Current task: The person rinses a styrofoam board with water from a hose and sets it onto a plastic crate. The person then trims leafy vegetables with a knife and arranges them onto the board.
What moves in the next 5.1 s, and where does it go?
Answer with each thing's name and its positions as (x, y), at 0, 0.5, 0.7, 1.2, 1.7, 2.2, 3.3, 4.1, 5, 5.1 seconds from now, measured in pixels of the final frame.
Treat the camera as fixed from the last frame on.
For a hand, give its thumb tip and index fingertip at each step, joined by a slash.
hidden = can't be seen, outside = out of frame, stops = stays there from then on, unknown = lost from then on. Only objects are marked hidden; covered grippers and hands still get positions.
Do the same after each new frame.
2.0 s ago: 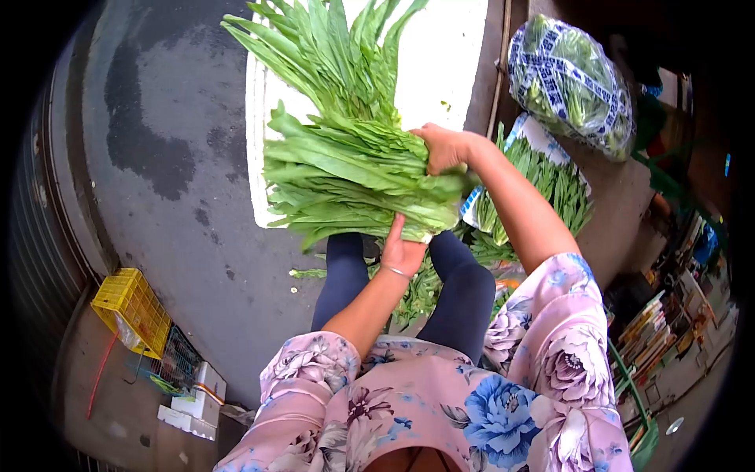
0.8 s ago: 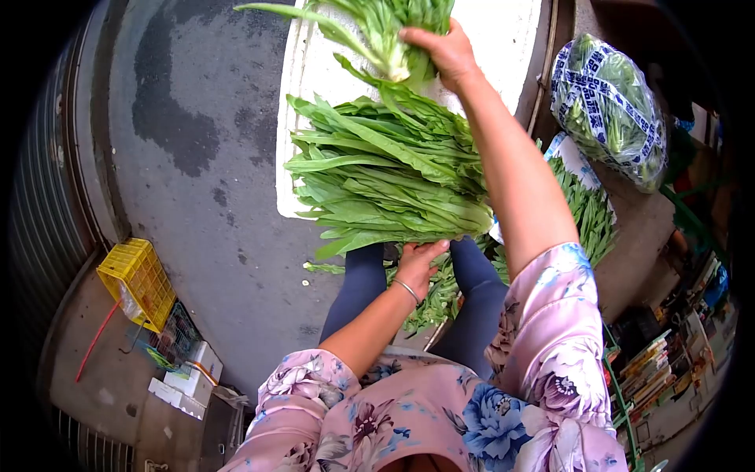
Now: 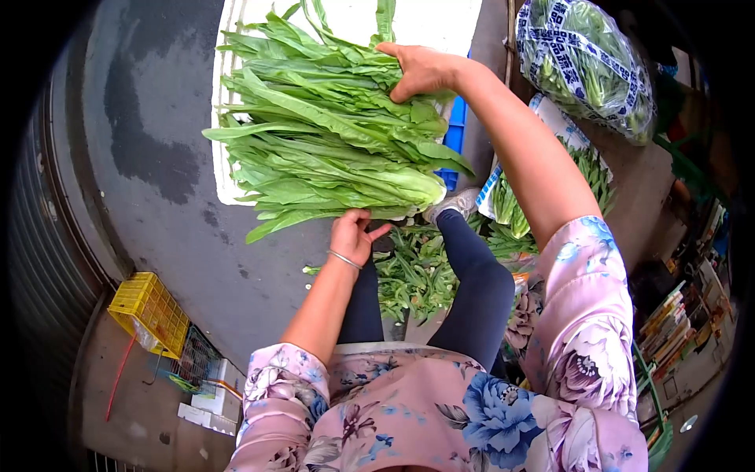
bunch of leafy lettuce: (342, 83) (362, 48) (376, 57) (379, 63) (382, 63) (404, 58) (359, 62) stops
long green lettuce leaf: (431, 151) (431, 151) (431, 151) (431, 151) (382, 155) (392, 180) stops
bunch of leafy lettuce: hidden hidden (522, 170) (522, 170) (522, 170) (522, 170) (527, 174) (626, 183) outside outside
left hand: (365, 213)/(363, 206) (406, 99)/(407, 82) (394, 54)/(420, 1) (407, 55)/(416, 24) (427, 61)/(445, 27) (502, 74)/(510, 32) (547, 194)/(531, 188) (626, 262)/(597, 200) (517, 41)/(479, 38) (550, 91)/(524, 77)
right hand: (401, 100)/(382, 50) (441, 65)/(435, 28) (467, 61)/(487, 49) (460, 95)/(457, 85) (487, 165)/(486, 159) (512, 214)/(508, 201) (567, 204)/(553, 203) (650, 277)/(635, 251) outside (604, 73)/(596, 71)

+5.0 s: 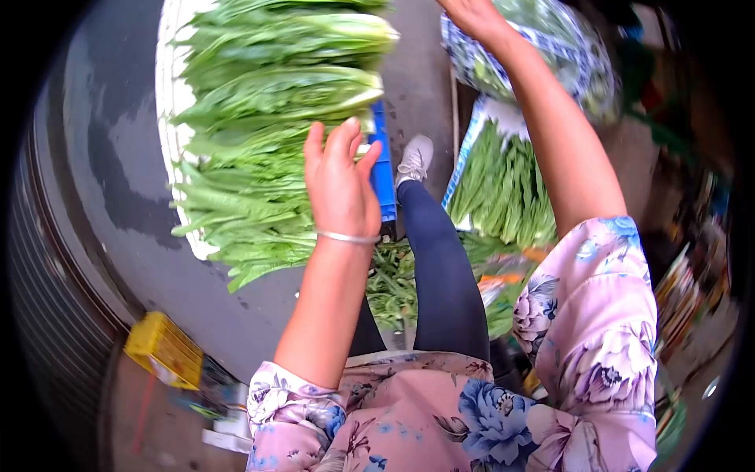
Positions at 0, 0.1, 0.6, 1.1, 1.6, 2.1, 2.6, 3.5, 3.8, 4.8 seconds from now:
bunch of leafy lettuce: (495, 183) (495, 183) (495, 183) (466, 184) (472, 187) (477, 194) (498, 185) (520, 40) outside outside
left hand: (350, 123)/(333, 119) (413, 154)/(393, 139) (460, 234)/(456, 232) (498, 206)/(479, 204) (505, 197)/(493, 201) (507, 194)/(498, 198) (512, 205)/(506, 204) (509, 312)/(523, 204) outside outside
right hand: outside (520, 80)/(516, 77) (506, 245)/(502, 247) (512, 237)/(509, 236) (527, 226)/(518, 228) (532, 224)/(516, 219) (524, 229)/(510, 223) (626, 346)/(614, 195) unknown

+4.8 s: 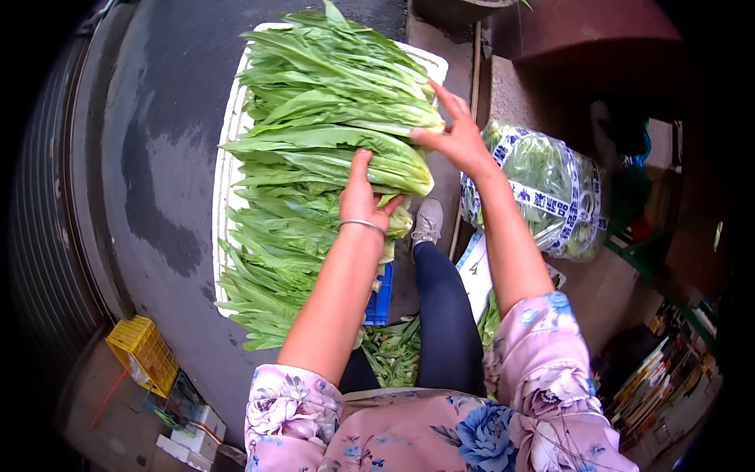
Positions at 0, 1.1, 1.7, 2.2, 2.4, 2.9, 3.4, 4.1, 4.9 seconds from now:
bunch of leafy lettuce: (342, 100) (355, 89) stops
bunch of leafy lettuce: (519, 336) (519, 336) (534, 318) (536, 315) (535, 319) (550, 370) (313, 310) (312, 207) (312, 207)
left hand: (366, 150)/(370, 157) (472, 333)/(468, 332) (527, 346)/(522, 337) (542, 340)/(525, 333) (542, 341)/(527, 340) (528, 406)/(530, 388) (373, 403)/(369, 377) (414, 344)/(407, 332) (509, 325)/(504, 316)
right hand: (421, 131)/(433, 85) (477, 370)/(475, 370) (542, 332)/(534, 328) (538, 332)/(527, 331) (543, 339)/(532, 335) (528, 404)/(527, 394) (386, 419)/(405, 358) (454, 334)/(456, 330) (524, 327)/(525, 323)

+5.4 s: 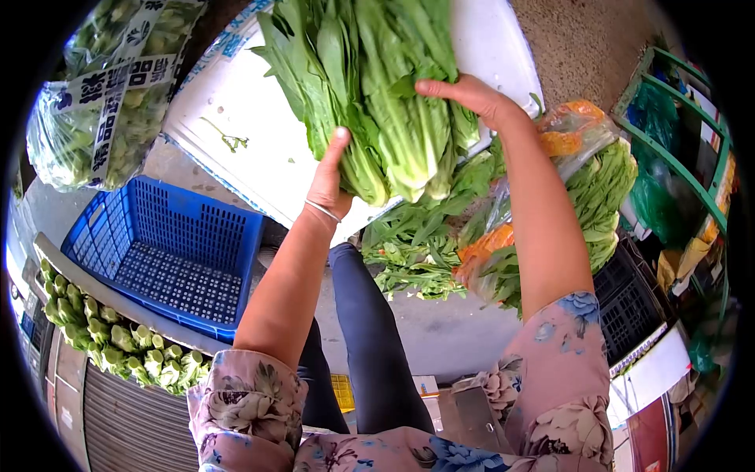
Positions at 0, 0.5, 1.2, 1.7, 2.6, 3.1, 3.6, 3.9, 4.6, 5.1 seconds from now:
bunch of leafy lettuce: (372, 94) (377, 86) (225, 207) (190, 457) (187, 391) (165, 376) (166, 365) stops
small green-handled knife: hidden hidden hidden hidden hidden hidden hidden (549, 297) (563, 286) (563, 347)
single head of leafy lettuce: hidden hidden hidden hidden (439, 176) (439, 176) (439, 176) (439, 176) (436, 151) (423, 199)
left hand: (340, 129)/(358, 132) (339, 238)/(329, 185) (307, 340)/(243, 290) outside (183, 442)/(186, 419) (166, 432)/(175, 408) (194, 439)/(219, 418) (279, 393)/(287, 392) (533, 181)/(536, 151) (514, 293)/(532, 247)
right hand: (416, 95)/(439, 83) (446, 238)/(482, 132) (348, 291)/(356, 236) outside (174, 458)/(171, 435) (135, 442)/(129, 423) (331, 430)/(337, 408) (508, 326)/(508, 321) (561, 284)/(559, 277) (545, 350)/(553, 343)

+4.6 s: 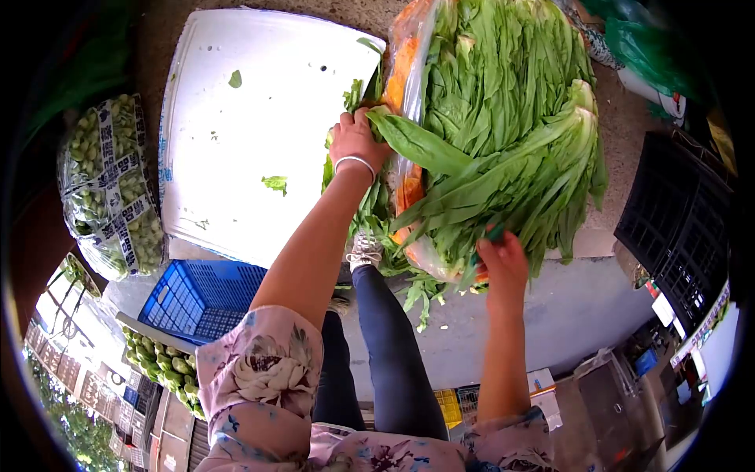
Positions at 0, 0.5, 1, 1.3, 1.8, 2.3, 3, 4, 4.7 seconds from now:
small green-handled knife: (487, 244) (427, 344) outside outside outside outside outside (602, 250) outside
single head of leafy lettuce: (360, 159) (336, 213) (242, 346) (222, 376) (228, 396) (236, 419) (231, 442) hidden hidden
single head of leafy lettuce: (543, 165) (543, 165) (543, 165) (543, 165) (543, 165) (543, 165) (543, 165) (533, 171) (384, 371)
left hand: (388, 140)/(365, 112) (301, 283)/(283, 234) outside/(188, 467) outside outside outside outside (175, 388)/(149, 381) outside
right hand: (484, 242)/(496, 230) (426, 348)/(418, 339) outside outside outside outside outside (583, 238)/(596, 233) outside

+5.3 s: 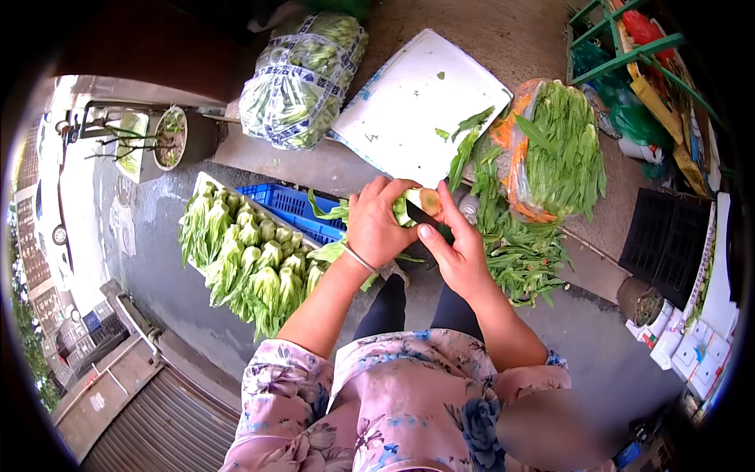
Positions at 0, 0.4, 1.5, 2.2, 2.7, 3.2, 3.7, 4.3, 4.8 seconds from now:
small green-handled knife: (429, 221) (380, 246) hidden hidden (594, 129) (581, 134) (514, 193) (298, 380) (304, 394)
single head of leafy lettuce: (401, 208) (364, 231) (176, 327) (230, 216) hidden hidden hidden hidden hidden
single head of leafy lettuce: (589, 160) (589, 160) (589, 160) (589, 160) (585, 153) (568, 146) (435, 205) (284, 319) (286, 345)
left hand: (423, 226)/(418, 192) (377, 249)/(366, 220) (165, 329)/(155, 304) (237, 209)/(218, 200) (495, 200)/(491, 192) (524, 160)/(518, 139) (455, 214)/(462, 170) (278, 367)/(249, 349) (280, 406)/(250, 391)
right hand: (424, 229)/(444, 185) (374, 255)/(388, 210) (411, 262)/(415, 259) (530, 223)/(528, 225) (590, 128)/(601, 130) (572, 131)/(585, 125) (503, 204)/(504, 174) (298, 409)/(303, 341) (306, 417)/(301, 365)

